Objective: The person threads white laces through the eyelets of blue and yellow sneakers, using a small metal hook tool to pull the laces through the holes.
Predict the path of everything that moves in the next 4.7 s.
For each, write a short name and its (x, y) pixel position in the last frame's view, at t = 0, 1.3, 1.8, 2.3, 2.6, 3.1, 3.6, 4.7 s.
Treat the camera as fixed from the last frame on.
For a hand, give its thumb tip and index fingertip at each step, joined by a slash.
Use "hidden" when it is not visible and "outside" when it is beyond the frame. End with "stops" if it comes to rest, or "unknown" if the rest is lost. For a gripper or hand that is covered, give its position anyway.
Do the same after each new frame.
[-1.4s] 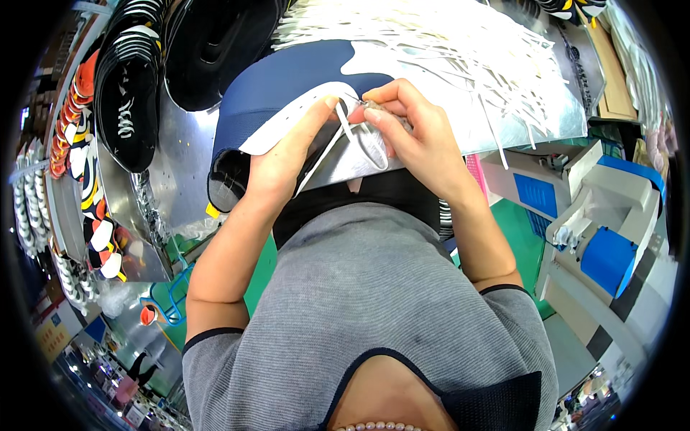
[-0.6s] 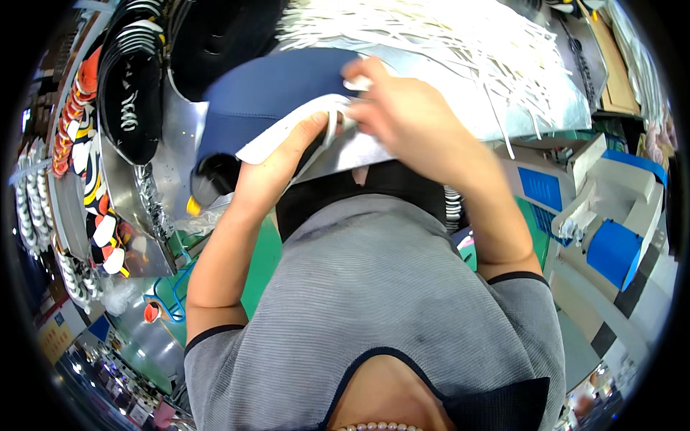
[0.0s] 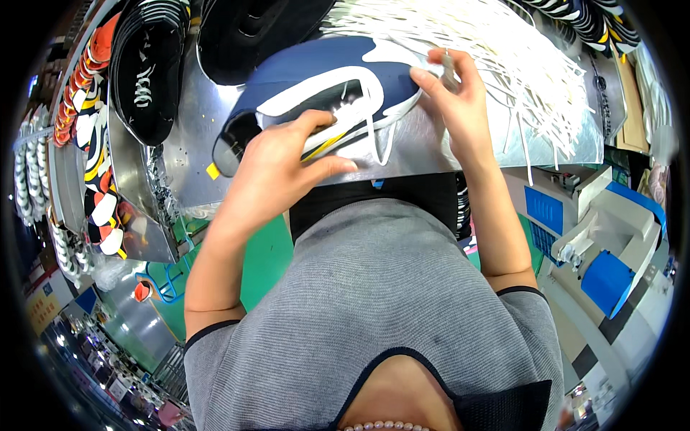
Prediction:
navy and white sneaker upper: (323, 99) (364, 105) (364, 108) (366, 107) (369, 96) (360, 109) (338, 95) (372, 102)
small metal hook tool: (448, 70) (422, 71) (435, 138) (428, 134) (453, 116) (496, 85) (461, 95) (478, 99)
white shoelace: (371, 131) (394, 113) (395, 118) (394, 116) (396, 91) (399, 177) (384, 153) (406, 132)
left hand: (334, 140)/(326, 118) (381, 122)/(369, 102) (383, 107)/(367, 106) (383, 109)/(368, 107) (390, 126)/(389, 111) (364, 145)/(369, 136) (362, 115)/(361, 115) (345, 138)/(347, 126)
right hand: (410, 76)/(421, 65) (386, 74)/(389, 68) (419, 129)/(422, 127) (414, 131)/(418, 130) (403, 129)/(413, 116) (459, 97)/(474, 85) (419, 100)/(447, 82) (467, 97)/(472, 95)

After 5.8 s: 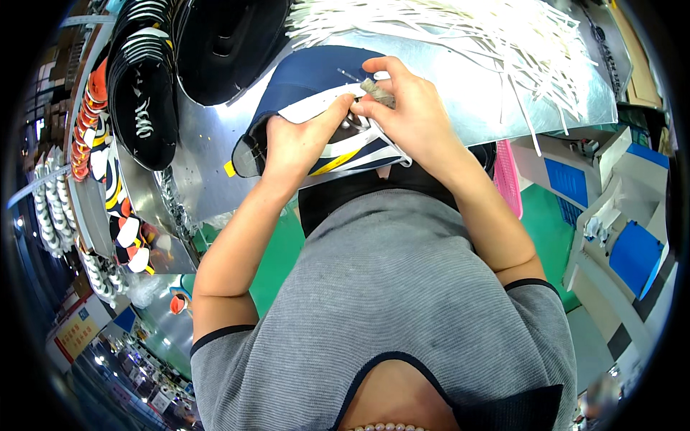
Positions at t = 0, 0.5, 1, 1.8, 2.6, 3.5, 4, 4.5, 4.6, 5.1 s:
navy and white sneaker upper: (318, 111) (325, 111) (327, 115) (323, 116) (323, 116) (331, 133) (323, 136) (323, 130) (321, 115) (335, 113)
small metal hook tool: (376, 92) (382, 95) (370, 72) (377, 66) hidden (379, 60) (367, 95) (391, 97) (396, 97) (417, 99)
white shoelace: (372, 131) (370, 126) (370, 124) (346, 121) (342, 107) (358, 124) (360, 141) (343, 140) (347, 135) (364, 108)
left hand: (348, 98)/(342, 92) (345, 115)/(345, 109) (349, 116)/(347, 103) (334, 154)/(323, 147) (350, 154)/(340, 144) (357, 167)/(323, 122) (337, 128)/(312, 104) (331, 138)/(319, 110) (326, 140)/(318, 106) (312, 115)/(302, 79)
right hand: (356, 106)/(370, 77) (369, 102)/(375, 94) (373, 76)/(373, 63) (372, 64)/(378, 48) (352, 142)/(365, 126) (356, 81)/(350, 68) (354, 112)/(356, 95) (347, 126)/(355, 114) (341, 127)/(345, 110) (395, 101)/(409, 90)

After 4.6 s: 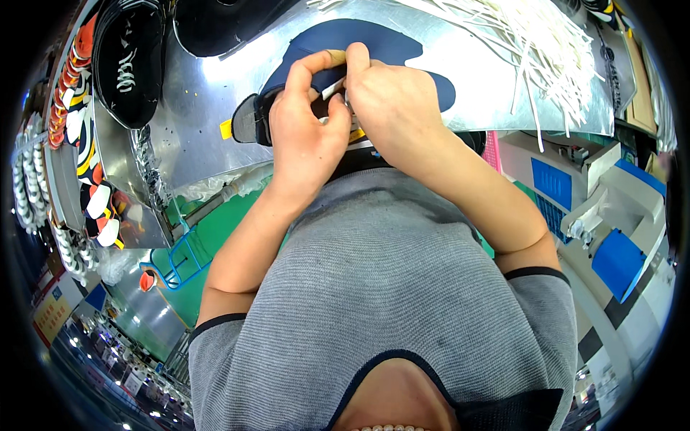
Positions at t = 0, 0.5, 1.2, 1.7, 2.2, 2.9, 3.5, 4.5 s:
navy and white sneaker upper: (334, 75) (351, 75) (357, 43) (373, 40) (364, 68) (374, 65) (364, 72) (350, 74)
small metal hook tool: (419, 69) (437, 76) (427, 124) (418, 163) (459, 31) (447, 118) (435, 119) hidden
white shoelace: (361, 100) (384, 74) (388, 87) (409, 87) (415, 55) (408, 60) (399, 74) (400, 82)
left hand: (335, 103)/(332, 65) (328, 71)/(320, 33) (366, 71)/(357, 56) (384, 87)/(377, 58) (380, 101)/(372, 72) (397, 99)/(372, 88) (375, 107)/(368, 99) (358, 113)/(359, 96)
right hand: (353, 92)/(362, 74) (415, 73)/(430, 65) (418, 185)/(427, 178) (395, 174)/(396, 173) (428, 32)/(432, 23) (432, 113)/(439, 108) (429, 119)/(439, 107) unknown

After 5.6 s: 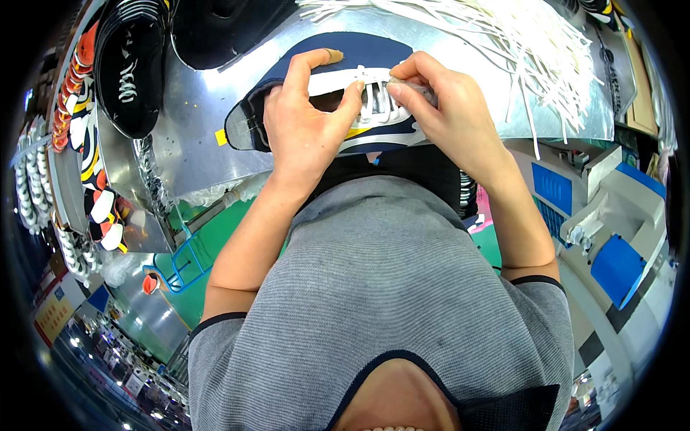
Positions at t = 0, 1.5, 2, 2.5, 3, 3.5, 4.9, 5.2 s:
navy and white sneaker upper: (340, 97) (348, 98) (340, 95) (354, 85) (352, 86) (350, 84) (349, 84) (343, 91)
small metal hook tool: (415, 89) (416, 66) (403, 97) (394, 142) (410, 122) (409, 101) (413, 28) (421, 29)
white shoelace: (372, 102) (365, 103) (351, 97) (366, 97) (378, 84) (372, 73) (364, 71) (136, 86)
left hand: (360, 86)/(336, 61) (352, 84)/(319, 41) (354, 103)/(340, 54) (349, 55)/(341, 33) (348, 122)/(343, 98) (364, 108)/(343, 93) (339, 136)/(336, 101) (295, 174)/(268, 150)
right hand: (393, 88)/(402, 81) (396, 70)/(398, 52) (391, 95)/(370, 72) (368, 149)/(359, 132) (380, 122)/(383, 122) (387, 103)/(395, 91) (405, 23)/(403, 23) (415, 33)/(409, 31)

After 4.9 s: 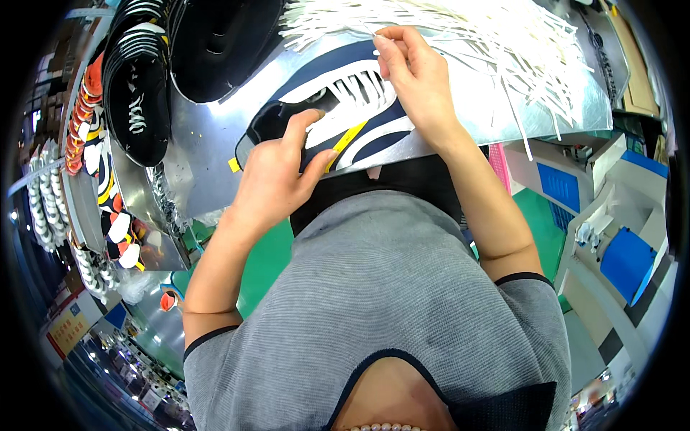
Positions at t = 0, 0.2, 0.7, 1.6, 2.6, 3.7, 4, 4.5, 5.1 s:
navy and white sneaker upper: (332, 110) (327, 117) (197, 158) (147, 116) stops
navy and white sneaker upper: (221, 43) (221, 43) (221, 43) (233, 38) (267, 127) (271, 107) (271, 120) (271, 137) (285, 107)
small metal hook tool: (386, 47) (392, 48) (362, 48) outside (452, 97) (354, 107) (345, 110) (369, 81) (393, 55)
white shoelace: (356, 92) (145, 119) stops
white shoelace: hidden hidden hidden outside (405, 149) (323, 114) (328, 129) (335, 146) (335, 140)
left hand: (328, 159)/(320, 127) (292, 197)/(264, 177) (201, 195)/(182, 151) (188, 84)/(184, 90) (381, 214)/(387, 199) (299, 98)/(320, 100) (305, 103)/(315, 94) (318, 122)/(320, 108) (297, 111)/(297, 103)
right hand: (376, 45)/(377, 44) (386, 53)/(383, 51) (352, 55)/(355, 47) outside (429, 100)/(418, 80) (327, 116)/(330, 123) (338, 114)/(344, 103) (333, 101)/(339, 91) (352, 65)/(371, 44)

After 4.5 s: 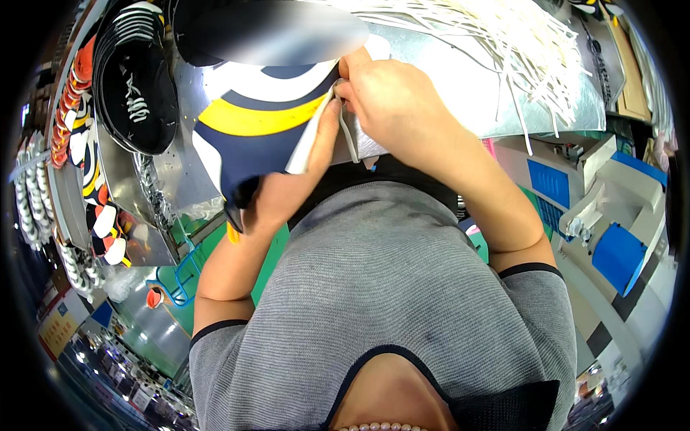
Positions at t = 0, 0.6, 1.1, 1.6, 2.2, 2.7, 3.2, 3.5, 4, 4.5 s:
navy and white sneaker upper: (280, 119) (292, 89) (310, 55) (325, 96) (330, 95) (329, 92) (322, 96) (317, 85) (320, 97) (322, 77)
small metal hook tool: (385, 67) (407, 44) (372, 116) (443, 136) (389, 39) (392, 111) (362, 93) (404, 78) (490, 56) (451, 63)
white shoelace: (347, 131) (344, 126) (351, 81) (405, 120) (368, 72) (365, 74) (349, 64) (364, 56) (394, 123) (363, 131)
left hand: (331, 105)/(333, 91) (305, 94)/(304, 86) (314, 87)/(300, 68) (325, 116)/(313, 95) (351, 89)/(336, 90) (344, 86)/(330, 85) (343, 109)/(338, 82) (346, 115)/(359, 84) (337, 128)/(340, 116) (333, 105)/(337, 101)
right hand: (346, 85)/(352, 75) (366, 50)/(383, 31) (351, 132)/(359, 135) (413, 147)/(415, 135) (368, 49)/(382, 35) (381, 105)/(387, 106) (369, 104)/(380, 85) (373, 109)/(380, 89) (440, 68)/(446, 49) (399, 78)/(418, 48)

